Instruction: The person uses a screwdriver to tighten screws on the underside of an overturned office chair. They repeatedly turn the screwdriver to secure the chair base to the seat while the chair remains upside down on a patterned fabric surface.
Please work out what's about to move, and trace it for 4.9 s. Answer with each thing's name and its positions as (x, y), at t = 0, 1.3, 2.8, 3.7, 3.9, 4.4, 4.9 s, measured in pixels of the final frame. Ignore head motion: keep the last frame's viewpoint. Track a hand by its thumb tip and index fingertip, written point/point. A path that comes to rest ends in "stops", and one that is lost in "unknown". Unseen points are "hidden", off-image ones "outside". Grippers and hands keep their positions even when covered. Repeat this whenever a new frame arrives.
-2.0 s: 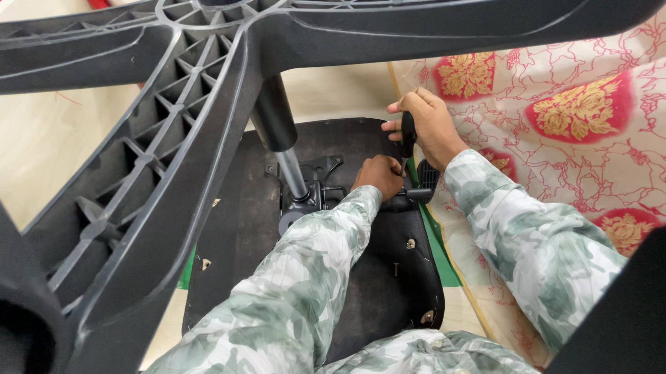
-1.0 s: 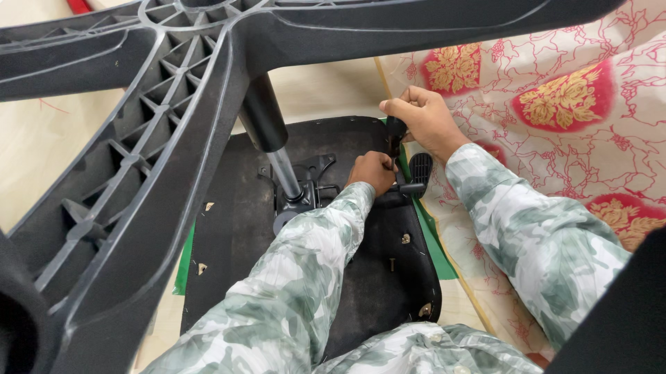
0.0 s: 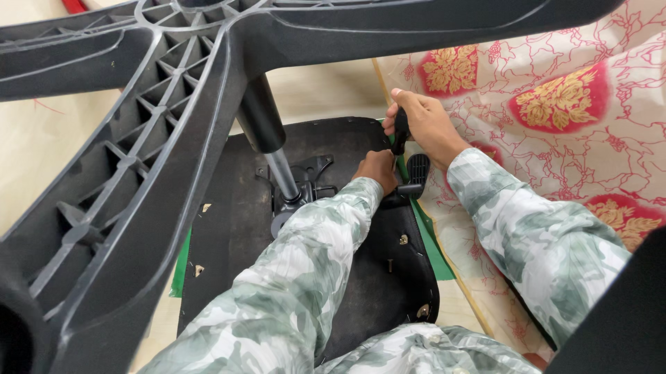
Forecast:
right hand: (397, 90)/(391, 115) (402, 95)/(403, 113) (398, 97)/(397, 109) (385, 103)/(387, 116) (391, 105)/(374, 117) (406, 88)/(386, 103) (392, 105)/(397, 111)

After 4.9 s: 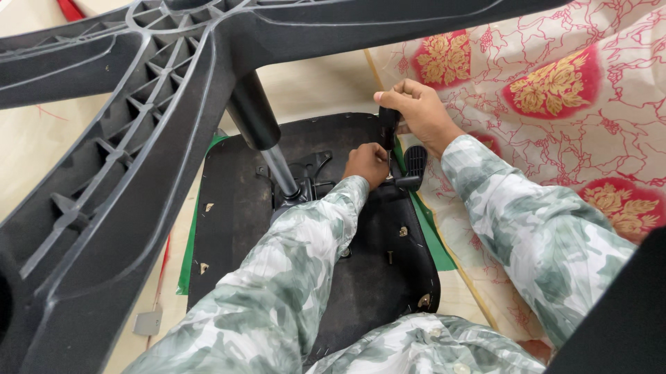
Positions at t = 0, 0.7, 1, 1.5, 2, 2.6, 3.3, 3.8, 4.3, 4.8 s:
black-handled screwdriver: (389, 129) (401, 135) (410, 140) (390, 137) (390, 140) (375, 145) (395, 139) (382, 135) (391, 143) (386, 137)
left hand: (382, 162)/(386, 159) (371, 202)/(358, 175) (369, 204)/(356, 174) (368, 214)/(353, 177) (371, 220)/(356, 180) (363, 218)/(361, 184) (360, 220)/(354, 186) (376, 228)/(350, 184) stops
right hand: (382, 95)/(387, 102) (383, 118)/(393, 133) (402, 114)/(405, 130) (382, 109)/(390, 121) (375, 96)/(376, 122) (361, 117)/(369, 123) (390, 91)/(387, 114) (378, 99)/(373, 112) (388, 107)/(377, 113) (392, 96)/(376, 108)

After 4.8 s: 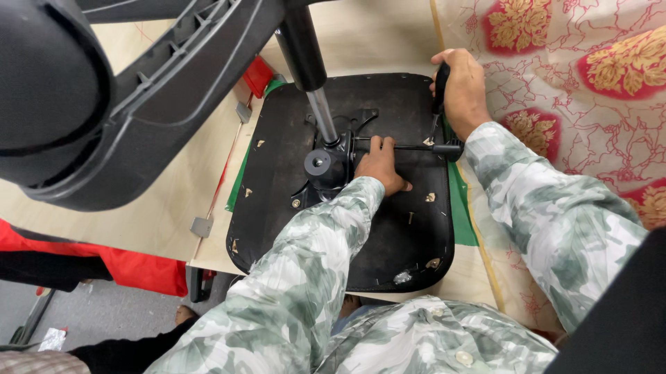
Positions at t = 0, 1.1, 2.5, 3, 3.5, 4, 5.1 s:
black-handled screwdriver: (439, 96) (449, 97) (443, 96) (451, 103) (461, 100) (441, 98) (448, 91)
left hand: (409, 189)/(392, 143) (407, 197)/(394, 156) (409, 196)/(393, 155) (411, 196)/(397, 154) (409, 192)/(395, 154) (410, 190)/(397, 150) (404, 192)/(403, 164)
right hand: (454, 50)/(435, 63) (470, 40)/(453, 63) (457, 52)/(440, 71) (457, 66)/(462, 80) (476, 37)/(465, 73) (442, 55)/(433, 78) (462, 45)/(446, 51)

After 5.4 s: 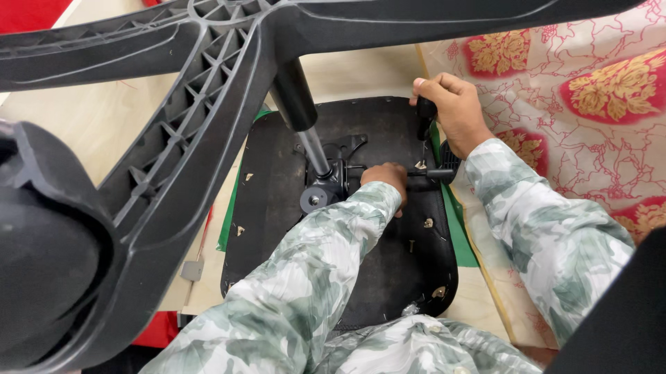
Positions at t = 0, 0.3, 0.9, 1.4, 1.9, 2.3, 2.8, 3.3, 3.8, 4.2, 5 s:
left hand: (395, 213)/(393, 186) (401, 217)/(393, 187) (399, 218)/(392, 178) (410, 216)/(393, 174) (406, 182)/(395, 175) (406, 183)/(396, 174) (405, 184)/(395, 175) (404, 183)/(397, 176) (404, 184)/(396, 175) (404, 188)/(396, 173) (407, 191)/(397, 170)
right hand: (421, 82)/(420, 97) (411, 94)/(410, 100) (447, 71)/(430, 88) (414, 97)/(426, 100) (427, 72)/(425, 101) (412, 83)/(399, 104) (414, 89)/(422, 96) (416, 68)/(414, 97) (410, 87)/(423, 100) (412, 91)/(408, 103) (409, 81)/(410, 93)

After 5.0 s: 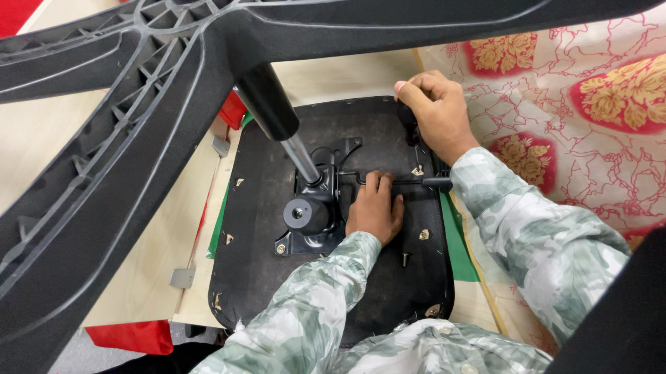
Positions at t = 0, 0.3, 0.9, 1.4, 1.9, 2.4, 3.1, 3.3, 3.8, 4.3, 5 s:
black-handled screwdriver: (409, 127) (417, 127) (421, 119) (423, 126) (423, 118) (428, 124) (420, 120) (410, 130) (421, 124) (413, 118) (424, 121)
right hand: (400, 86)/(402, 98) (410, 85)/(414, 92) (423, 75)/(411, 90) (418, 83)/(410, 83) (437, 69)/(415, 84) (424, 78)/(422, 90) (422, 75)/(406, 93) (397, 101)/(396, 111) (415, 83)/(401, 93) (414, 69)/(404, 84) (413, 81)/(411, 95)

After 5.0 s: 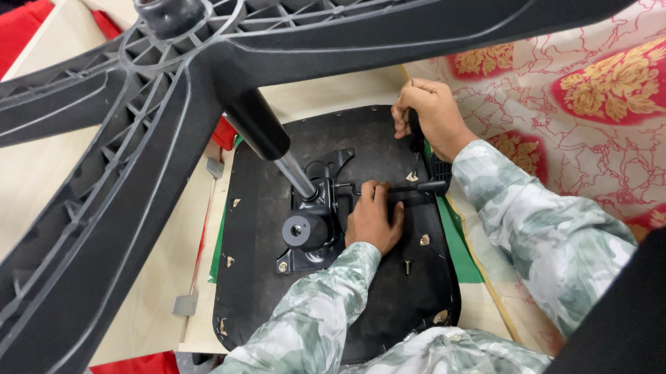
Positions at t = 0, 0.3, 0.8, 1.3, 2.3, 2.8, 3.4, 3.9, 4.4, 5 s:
left hand: (401, 205)/(387, 183) (400, 206)/(386, 186) (401, 202)/(387, 181) (393, 175)/(383, 189) (421, 176)/(408, 161) (419, 175)/(411, 166) (423, 177)/(407, 165) (416, 174)/(410, 164) (420, 176)/(408, 168) (422, 170)/(411, 165)
right hand: (402, 96)/(401, 109) (397, 72)/(400, 109) (407, 91)/(403, 112) (399, 98)/(395, 120) (403, 85)/(403, 110) (400, 85)/(401, 113) (406, 83)/(404, 110) (407, 81)/(406, 110) (410, 78)/(408, 107) (410, 89)/(423, 108)

